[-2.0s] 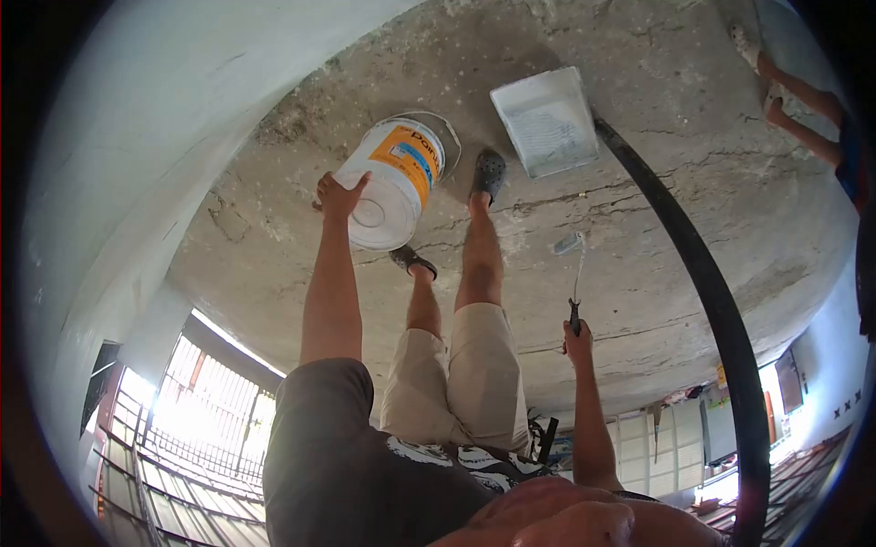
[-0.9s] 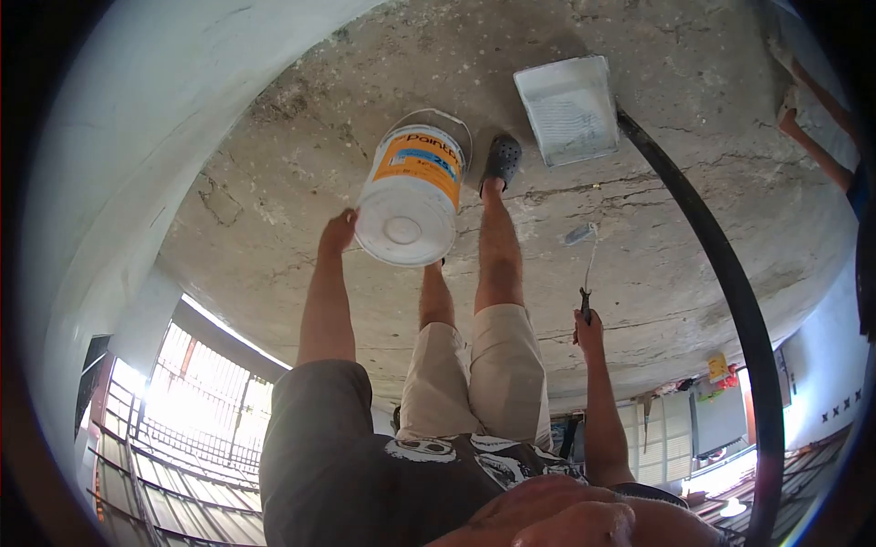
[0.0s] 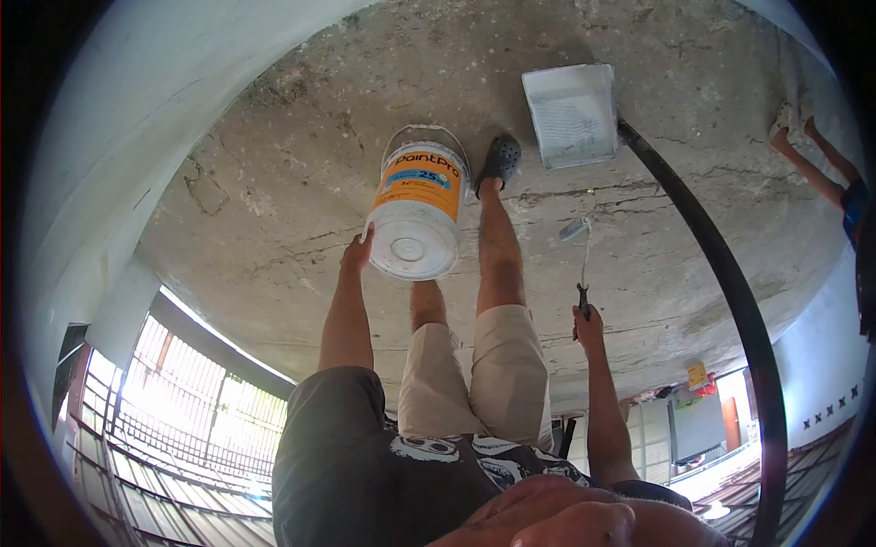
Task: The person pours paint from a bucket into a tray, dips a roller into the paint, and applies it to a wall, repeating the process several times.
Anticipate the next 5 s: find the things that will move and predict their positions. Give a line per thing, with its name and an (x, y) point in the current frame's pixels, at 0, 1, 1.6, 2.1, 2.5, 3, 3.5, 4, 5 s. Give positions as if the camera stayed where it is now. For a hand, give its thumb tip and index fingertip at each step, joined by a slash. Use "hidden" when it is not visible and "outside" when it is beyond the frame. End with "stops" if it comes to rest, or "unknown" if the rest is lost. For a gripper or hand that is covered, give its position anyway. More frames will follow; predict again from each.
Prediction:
small paint roller with black handle: (584, 272) (567, 241) (573, 152) (568, 121) (575, 121) (563, 187) (586, 151) (568, 178) hidden
left hand: (372, 226)/(362, 235) (417, 199)/(407, 188) (423, 189)/(414, 185) (419, 195)/(412, 182) (417, 189)/(408, 178) (420, 191)/(414, 172) (423, 178)/(412, 158) (431, 177)/(427, 150) (433, 168)/(433, 152)
right hand: (574, 307)/(578, 317) (552, 268)/(557, 274) (559, 172)/(559, 177) (567, 132)/(570, 142) (578, 133)/(579, 141) (552, 205)/(555, 204) (581, 164)/(582, 163) (556, 194)/(558, 194) (741, 92)/(723, 57)

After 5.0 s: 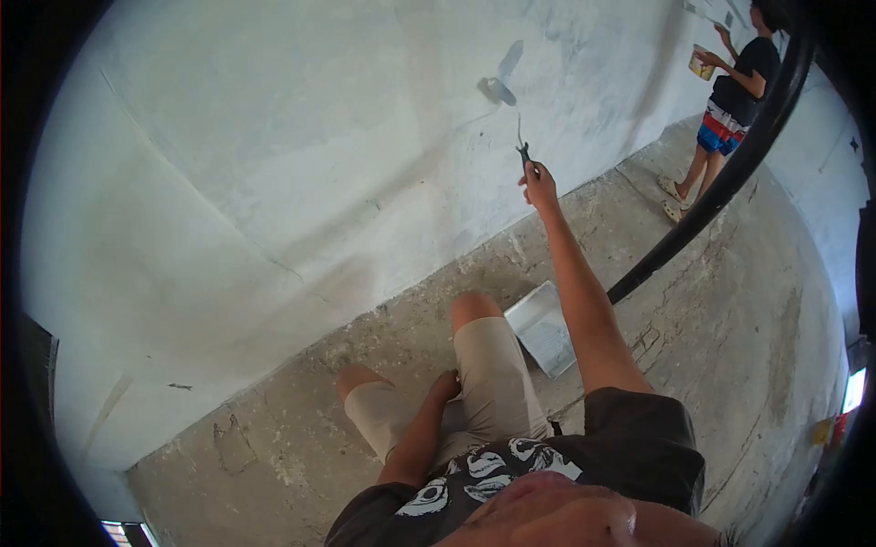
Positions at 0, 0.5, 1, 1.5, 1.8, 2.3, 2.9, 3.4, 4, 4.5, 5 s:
small paint roller with black handle: (520, 134) (495, 154) (467, 180) (455, 186) (481, 160) (456, 192) (466, 184) (446, 199) (421, 218) (393, 247) (452, 196)
left hand: (464, 383)/(460, 376) (447, 347)/(440, 345) (426, 300)/(420, 291) (418, 295)/(412, 285) (420, 294)/(413, 287) (428, 302)/(423, 293) (428, 306)/(421, 301) (430, 308)/(424, 302) (429, 316)/(422, 308) (429, 323)/(422, 314) (436, 322)/(429, 315)
right hand: (526, 164)/(523, 167) (493, 185)/(495, 183) (463, 212)/(466, 216) (444, 216)/(445, 225) (471, 178)/(469, 188) (446, 222)/(448, 232) (450, 203)/(447, 211) (427, 221)/(426, 229) (402, 243)/(404, 252) (379, 281)/(386, 286) (432, 221)/(437, 226)

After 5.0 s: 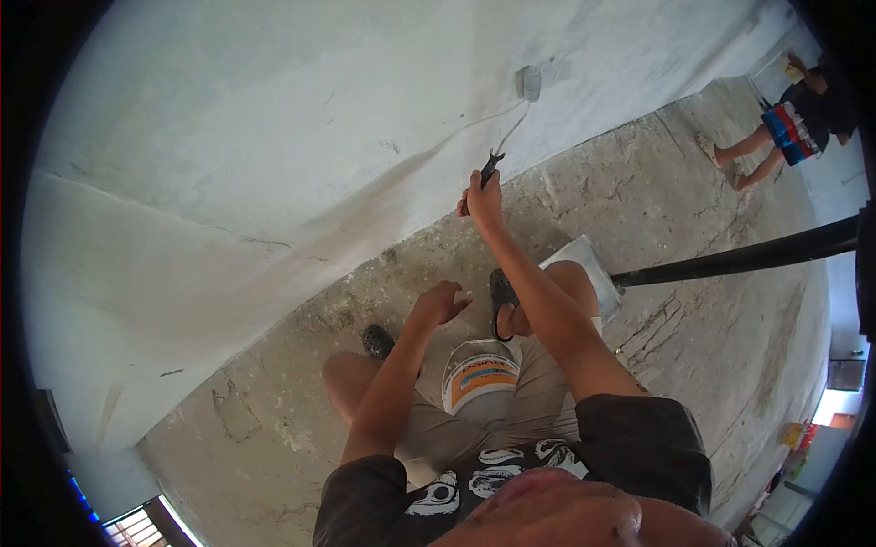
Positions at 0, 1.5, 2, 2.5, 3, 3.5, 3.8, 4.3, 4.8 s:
small paint roller with black handle: (504, 139) (580, 66) (547, 107) (506, 156) (576, 102) (521, 146) (539, 128) (500, 155) (502, 139)
right hand: (473, 171)/(478, 178) (549, 96)/(555, 102) (527, 153)/(535, 158) (507, 212)/(516, 212) (592, 148)/(598, 148) (523, 189)/(533, 188) (541, 167)/(553, 174) (500, 203)/(514, 211) (490, 184)/(503, 185)

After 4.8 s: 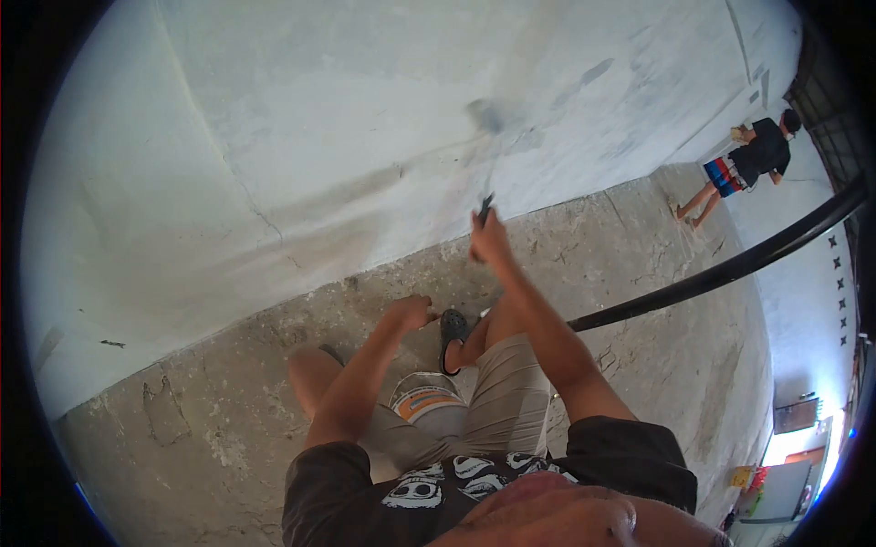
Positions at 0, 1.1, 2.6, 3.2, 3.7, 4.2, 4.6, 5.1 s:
small paint roller with black handle: (489, 179) (486, 187) (489, 142) (479, 141) (449, 202) (437, 213) (454, 141) (440, 187)
left hand: (439, 317)/(427, 303) (441, 317)/(431, 303) (440, 319)/(431, 305) (439, 318)/(428, 305) (439, 317)/(429, 304) (437, 312)/(427, 297) (425, 282)/(415, 265) (399, 257)/(387, 243)
right hand: (473, 211)/(482, 216) (491, 218)/(494, 221) (487, 179)/(488, 188) (476, 178)/(478, 183) (450, 234)/(454, 240) (441, 241)/(447, 243) (447, 181)/(451, 189) (442, 223)/(446, 229)

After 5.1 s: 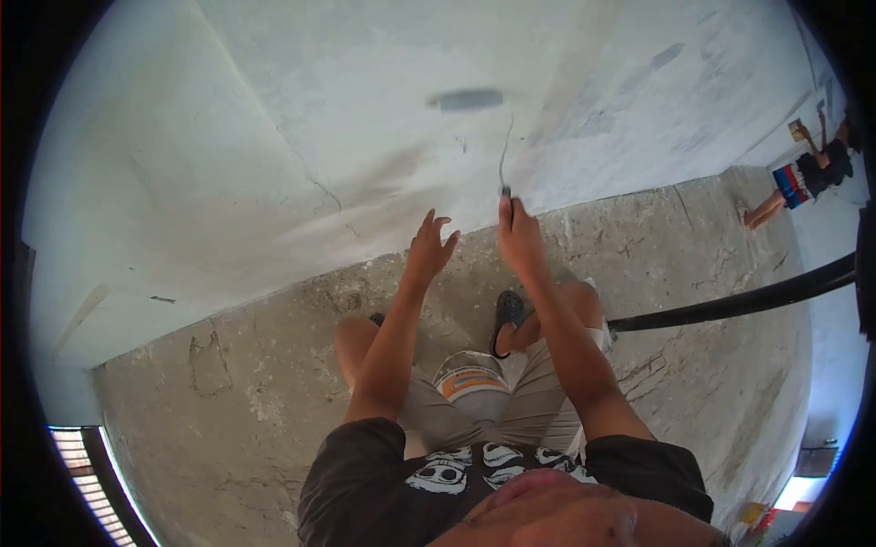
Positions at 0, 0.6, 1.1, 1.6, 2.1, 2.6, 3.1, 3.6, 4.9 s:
small paint roller with black handle: (502, 165) (484, 195) (497, 209) (498, 186) (512, 114) (478, 183) (482, 168) (479, 122) (470, 114)
left hand: (457, 234)/(447, 219) (450, 238)/(438, 224) (452, 238)/(440, 224) (458, 238)/(447, 225) (459, 241)/(448, 227) (459, 244)/(448, 230) (462, 247)/(452, 233) stops
right hand: (502, 202)/(507, 209) (485, 228)/(489, 234) (499, 236)/(504, 241) (497, 216)/(500, 223) (507, 152)/(507, 161) (475, 219)/(481, 224) (479, 203)/(488, 208) (475, 164)/(480, 172) (468, 155)/(480, 159)

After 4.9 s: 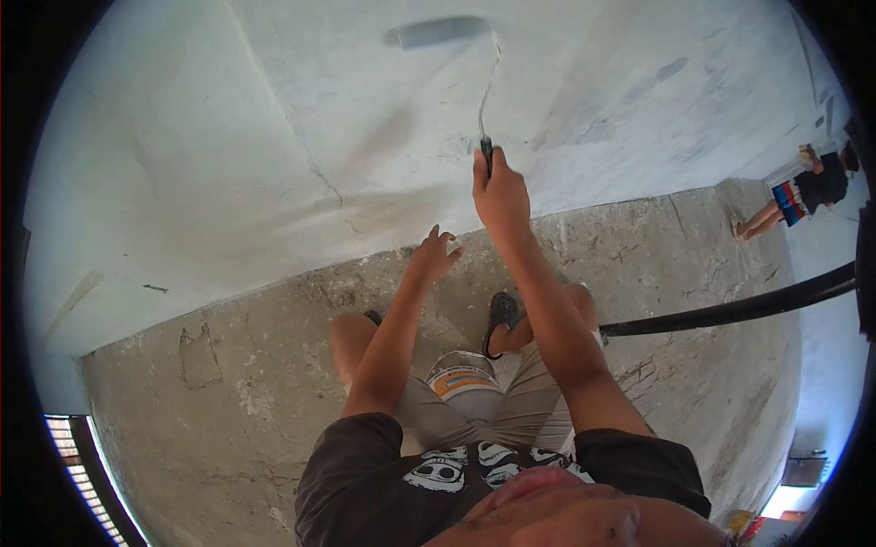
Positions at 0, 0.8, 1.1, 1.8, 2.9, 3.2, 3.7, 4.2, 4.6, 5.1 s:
small paint roller with black handle: (482, 115) (465, 104) (454, 186) (460, 202) (604, 222) (593, 334) (570, 356) (573, 340) (584, 345) (592, 333)
left hand: (462, 251)/(451, 237) (463, 255)/(453, 241) (462, 257)/(456, 238) (467, 269)/(464, 252) (467, 273)/(457, 260) (472, 277)/(462, 265) (463, 277)/(452, 267) (462, 284)/(452, 274) (460, 287)/(450, 278) (456, 293)/(447, 284)
right hand: (477, 155)/(488, 159) (457, 152)/(469, 163) (454, 221)/(465, 225) (459, 233)/(468, 236) (596, 266)/(603, 269) (583, 354)/(584, 362) (565, 373)/(567, 377) (566, 358)/(570, 361) (571, 359)/(574, 363) (585, 340)/(584, 343)

